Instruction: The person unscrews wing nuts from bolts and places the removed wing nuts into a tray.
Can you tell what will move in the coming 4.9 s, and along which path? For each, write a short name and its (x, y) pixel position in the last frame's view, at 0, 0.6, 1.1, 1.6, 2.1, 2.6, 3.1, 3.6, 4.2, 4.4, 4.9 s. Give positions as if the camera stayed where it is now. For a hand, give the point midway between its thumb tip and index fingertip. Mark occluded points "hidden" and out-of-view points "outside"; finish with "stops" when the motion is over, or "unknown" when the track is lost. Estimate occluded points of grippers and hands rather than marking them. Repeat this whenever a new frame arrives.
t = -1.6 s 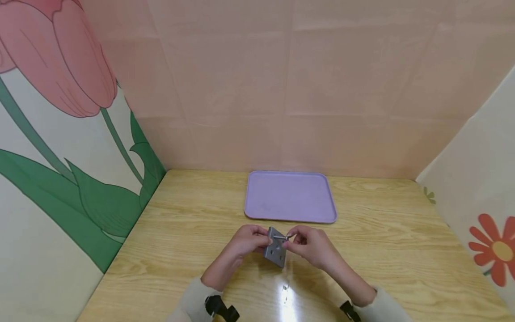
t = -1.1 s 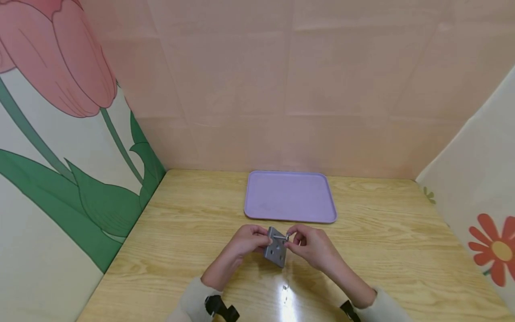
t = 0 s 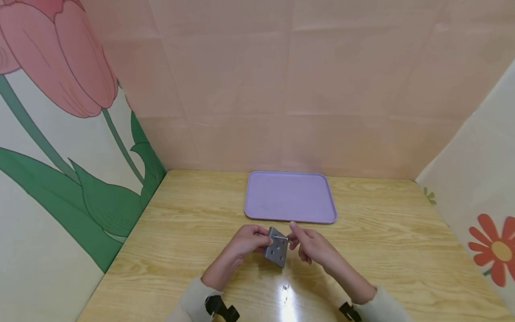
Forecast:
right hand: (299, 233) (297, 241) (295, 241) (294, 242) (294, 241) (295, 233) (296, 239) (297, 238) (293, 240) stops

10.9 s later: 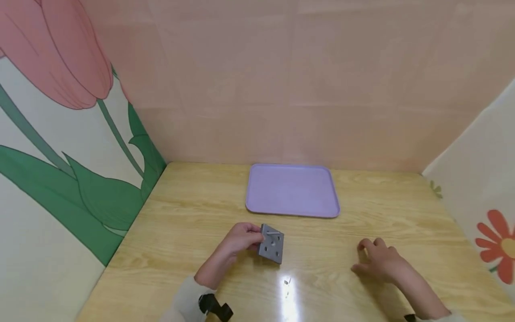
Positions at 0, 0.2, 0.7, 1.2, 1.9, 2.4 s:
gray metal plate with holes and a bolt: (272, 244) (273, 246) (275, 251) (281, 252) (284, 252) (286, 252)
silver wing nut: hidden (373, 265) (374, 267) (365, 254) (334, 224) (309, 209)
left hand: (274, 238) (274, 240) (276, 245) (282, 246) (286, 247) (286, 248)

